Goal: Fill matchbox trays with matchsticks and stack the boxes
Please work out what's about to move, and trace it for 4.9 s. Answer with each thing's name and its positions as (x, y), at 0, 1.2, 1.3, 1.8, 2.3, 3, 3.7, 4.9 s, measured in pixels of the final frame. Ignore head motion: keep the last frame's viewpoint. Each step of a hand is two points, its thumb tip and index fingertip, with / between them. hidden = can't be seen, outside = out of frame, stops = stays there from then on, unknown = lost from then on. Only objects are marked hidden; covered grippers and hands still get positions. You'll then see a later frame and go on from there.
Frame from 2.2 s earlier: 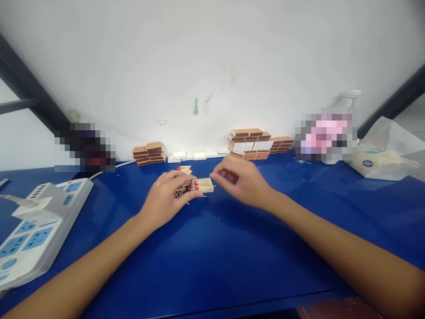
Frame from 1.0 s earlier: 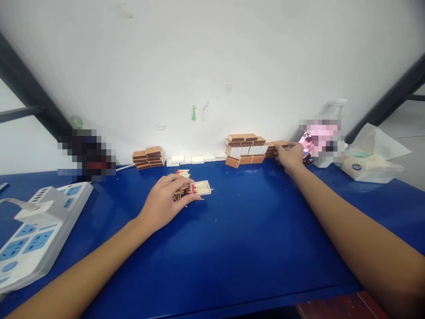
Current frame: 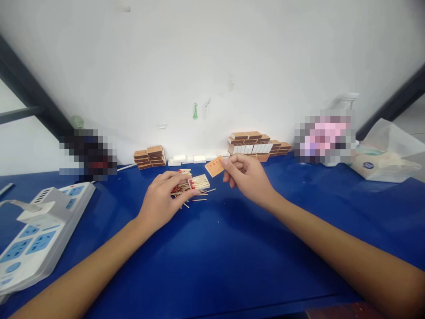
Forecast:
orange matchbox sleeve: (214, 167) (212, 172) (211, 173) (210, 174) (210, 175) (197, 195) (200, 183) (200, 184)
left hand: (196, 191)/(191, 179) (192, 184)/(187, 174) (192, 184)/(187, 174) (192, 185)/(189, 175) (194, 189)/(191, 178) (208, 217)/(196, 186) (198, 195)/(194, 178) (198, 195)/(198, 177)
right hand: (221, 159)/(227, 171) (213, 168)/(225, 179) (213, 168)/(226, 179) (213, 169)/(219, 174) (215, 169)/(207, 169) (199, 202)/(189, 178) (207, 191)/(203, 170) (208, 192)/(204, 175)

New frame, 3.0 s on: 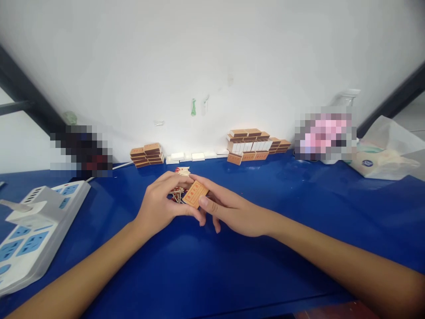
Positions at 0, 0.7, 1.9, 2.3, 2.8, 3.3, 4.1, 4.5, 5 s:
orange matchbox sleeve: (195, 194) (198, 181) (198, 182) (199, 182) (198, 182) (201, 180) (134, 149) (139, 149) (145, 148)
left hand: (206, 216)/(194, 184) (196, 194)/(192, 176) (196, 193)/(196, 176) (196, 193)/(194, 176) (195, 193)/(194, 175) (194, 190)/(194, 170) (134, 153)/(128, 149) (141, 154)/(132, 147) (144, 164)/(138, 161)
right hand: (197, 201)/(187, 176) (206, 189)/(201, 167) (206, 191)/(202, 173) (206, 190)/(202, 172) (207, 190)/(201, 169) (208, 189)/(207, 176) (210, 184)/(206, 175) (211, 185)/(208, 183) (211, 186)/(210, 187)

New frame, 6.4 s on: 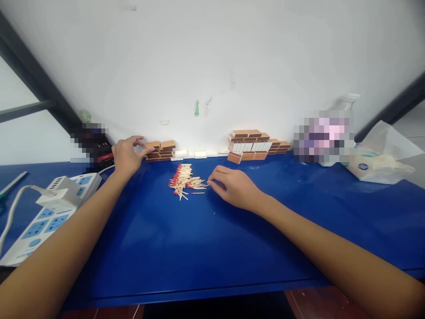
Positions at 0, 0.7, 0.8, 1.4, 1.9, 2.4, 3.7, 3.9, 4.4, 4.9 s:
white matchbox tray: (181, 153) (181, 153) (181, 153) (181, 153) (181, 153) (181, 153) (203, 199) (201, 198) stops
red-tipped matchstick: hidden hidden hidden hidden hidden (205, 185) (204, 184) (201, 195) stops
left hand: (153, 146)/(145, 139) (168, 147)/(174, 144) (169, 148)/(175, 144) (180, 174)/(182, 167) (184, 177)/(186, 171) (180, 175)/(183, 170) (199, 206)/(203, 188) (196, 204)/(199, 183) (195, 204)/(198, 184) (194, 203)/(199, 174)
right hand: (211, 181)/(210, 184) (211, 181)/(210, 184) (211, 181)/(210, 183) (236, 158)/(236, 162) (240, 155)/(240, 157) (189, 156)/(187, 152) (211, 184)/(212, 187) (206, 194)/(209, 197) (196, 180)/(195, 179) (209, 183)/(212, 184)

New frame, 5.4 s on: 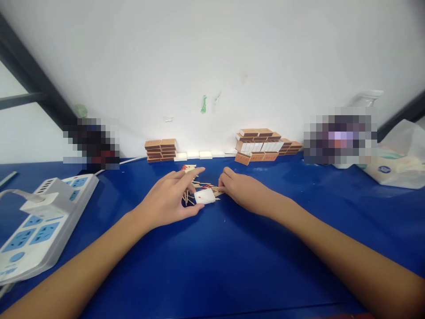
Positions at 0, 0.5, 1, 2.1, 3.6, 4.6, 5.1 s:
white matchbox tray: (205, 197) (206, 199) (205, 200) (212, 209) (208, 199) (207, 198) (205, 202)
small bunch of red-tipped matchsticks: (214, 190) (210, 195) (207, 201) (211, 213) (208, 203) stops
left hand: (199, 203)/(206, 169) (200, 206)/(208, 171) (202, 206)/(211, 172) (206, 215)/(217, 182) (202, 206)/(211, 174) (202, 205)/(211, 176) (204, 207)/(214, 178)
right hand: (222, 187)/(223, 188) (224, 190)/(220, 193) (214, 198)/(212, 198) (213, 191)/(216, 188) (211, 197)/(210, 195) (215, 198)/(214, 202) (207, 204)/(208, 209)

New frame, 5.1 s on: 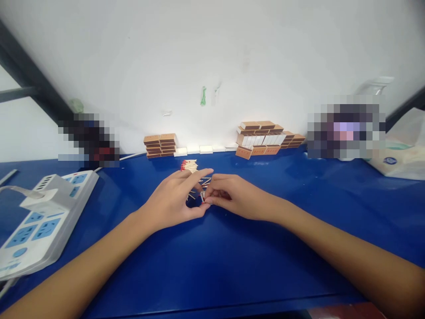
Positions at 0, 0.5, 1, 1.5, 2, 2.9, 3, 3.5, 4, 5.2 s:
white matchbox tray: (205, 198) (207, 197) (201, 183) (204, 186) (206, 190) (201, 184) (202, 182) (207, 188) stops
small bunch of red-tipped matchsticks: (209, 199) (209, 201) (202, 186) (205, 189) (207, 191) (203, 186) (203, 185) (208, 191) stops
left hand: (205, 202)/(214, 172) (204, 202)/(214, 174) (194, 187)/(200, 159) (198, 191)/(205, 163) (199, 193)/(207, 164) (195, 188)/(200, 161) (195, 188)/(201, 161) (200, 193)/(208, 165) stops
right hand: (208, 199)/(209, 204) (210, 196)/(211, 199) (224, 192)/(227, 184) (226, 181)/(231, 184) (216, 184)/(215, 186) (216, 194)/(222, 195) (217, 195)/(221, 196) (216, 183)/(220, 186) (215, 187)/(215, 187) (215, 190)/(216, 192)

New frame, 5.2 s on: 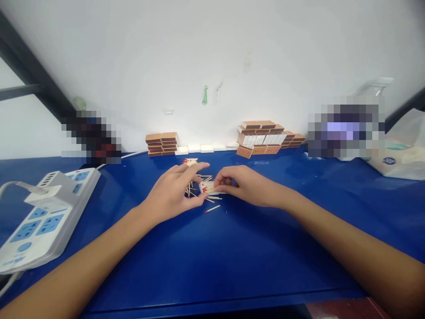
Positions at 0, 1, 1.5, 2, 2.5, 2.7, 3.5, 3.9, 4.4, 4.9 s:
white matchbox tray: (209, 188) (211, 192) (211, 190) (209, 182) (209, 181) (209, 181) (210, 191) (206, 180) (203, 177) (209, 185)
small bunch of red-tipped matchsticks: (211, 190) (212, 194) (212, 192) (209, 184) (210, 183) (209, 183) (210, 193) (207, 182) (203, 179) (209, 186)
left hand: (203, 192)/(211, 166) (206, 198)/(215, 173) (206, 196)/(213, 169) (202, 188)/(208, 163) (202, 188)/(208, 163) (203, 189)/(209, 164) (205, 196)/(216, 171) (198, 186)/(205, 161) (195, 184)/(200, 158) (202, 189)/(209, 164)
right hand: (216, 188)/(217, 190) (215, 189)/(218, 193) (213, 188)/(219, 191) (227, 189)/(237, 186) (229, 186)/(232, 190) (227, 181)/(233, 186) (213, 190)/(215, 193) (219, 180)/(221, 179) (219, 179)/(221, 176) (216, 175)/(219, 176)

